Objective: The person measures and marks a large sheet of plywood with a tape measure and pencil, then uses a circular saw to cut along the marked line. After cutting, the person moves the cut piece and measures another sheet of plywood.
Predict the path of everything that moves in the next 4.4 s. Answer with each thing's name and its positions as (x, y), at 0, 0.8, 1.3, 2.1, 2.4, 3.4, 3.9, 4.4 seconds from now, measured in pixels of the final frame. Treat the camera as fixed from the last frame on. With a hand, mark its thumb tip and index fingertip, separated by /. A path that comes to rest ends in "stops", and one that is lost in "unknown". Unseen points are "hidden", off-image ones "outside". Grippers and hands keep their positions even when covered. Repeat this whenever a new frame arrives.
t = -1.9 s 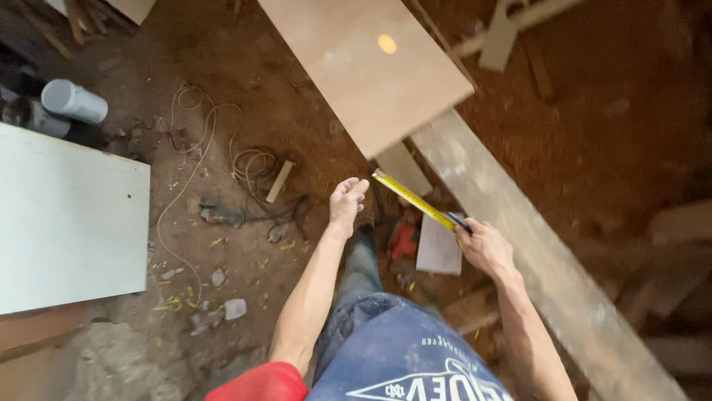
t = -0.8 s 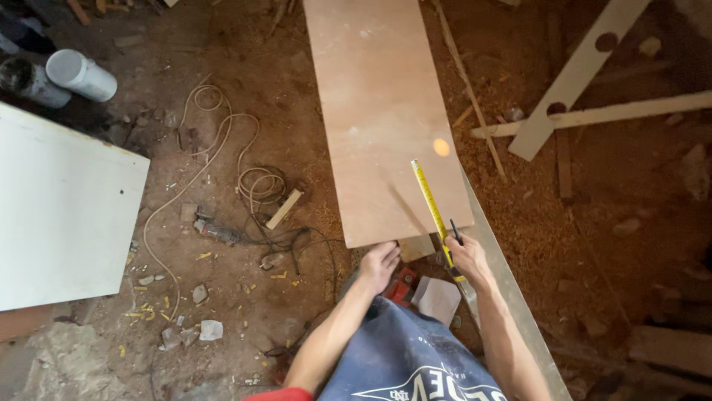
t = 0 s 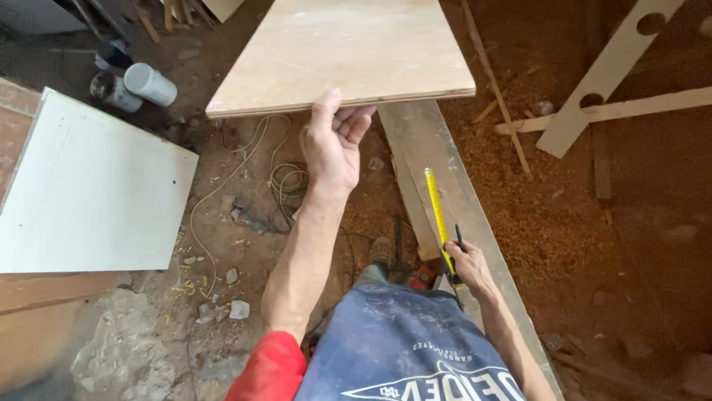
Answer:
rectangular plywood sheet: (347, 50) (400, 39) (355, 104) (429, 156) (429, 151) (378, 181) (381, 188) (387, 182)
yellow and black tape measure: (452, 265) (473, 258) (482, 264) (459, 292) (445, 280) (439, 301) (450, 310) (467, 321)
black pencil: (459, 237) (484, 233) (493, 236) (472, 279) (449, 271) (446, 288) (480, 294) (504, 301)
left hand: (330, 92)/(347, 87) (343, 65)/(363, 69) (346, 211)/(334, 186) (388, 263)/(397, 231) (365, 230)/(356, 206) (337, 274)/(321, 270) (367, 282)/(377, 280) (315, 239)/(326, 229)
right hand: (449, 241)/(444, 247) (472, 236)/(465, 244) (480, 243)/(473, 248) (467, 276)/(464, 276) (443, 272)/(446, 271) (440, 289)/(443, 286) (466, 289)/(457, 287) (485, 300)/(476, 297)

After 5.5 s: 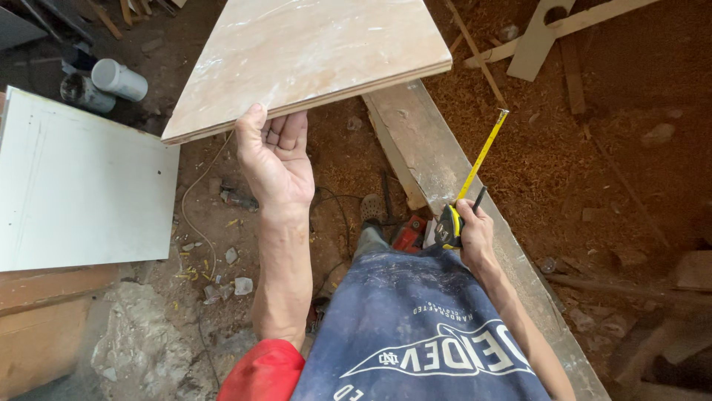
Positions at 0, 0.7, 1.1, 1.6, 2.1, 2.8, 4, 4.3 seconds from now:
rectangular plywood sheet: (314, 56) (294, 90) (381, 120) (382, 116) (354, 103) (368, 101) stops
yellow and black tape measure: (448, 227) (455, 208) (472, 211) (442, 210) (438, 157) (436, 133) (482, 123) (478, 124)
black pencil: (478, 200) (490, 185) (488, 196) (442, 203) (429, 158) (424, 144) (455, 134) (443, 141)
left hand: (253, 111)/(267, 105) (323, 205)/(321, 186) (388, 235)/(396, 216) (343, 197)/(332, 214) (363, 178)/(356, 180) (350, 176)/(347, 178) (404, 148)/(400, 149) (404, 148)/(400, 147)
right hand: (461, 201)/(454, 203) (472, 184)/(465, 187) (480, 196)/(473, 197) (439, 206)/(443, 203) (436, 159)/(436, 157) (434, 142)/(427, 139) (446, 131)/(440, 138) (420, 149)/(422, 143)

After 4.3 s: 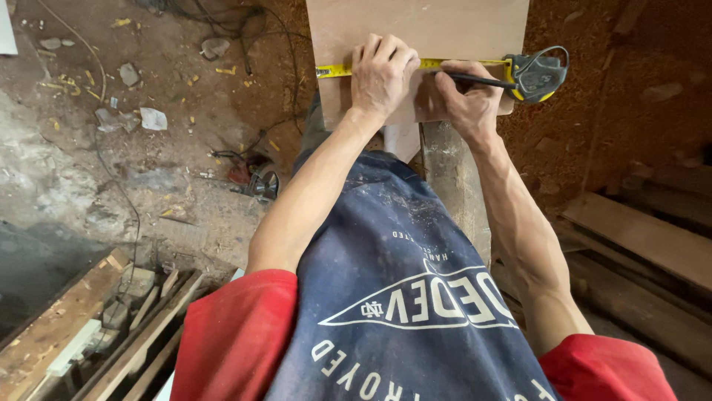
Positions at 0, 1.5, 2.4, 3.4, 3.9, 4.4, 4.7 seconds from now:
yellow and black tape measure: (534, 78) (535, 79) (522, 74) outside outside outside outside
black pencil: (476, 79) (475, 78) (534, 58) outside outside outside outside
left hand: (418, 63)/(412, 60) (418, 62)/(413, 59) (401, 69)/(397, 62) outside outside outside outside
right hand: (439, 76)/(446, 66) (439, 69)/(443, 67) (496, 65)/(518, 52) outside outside outside outside

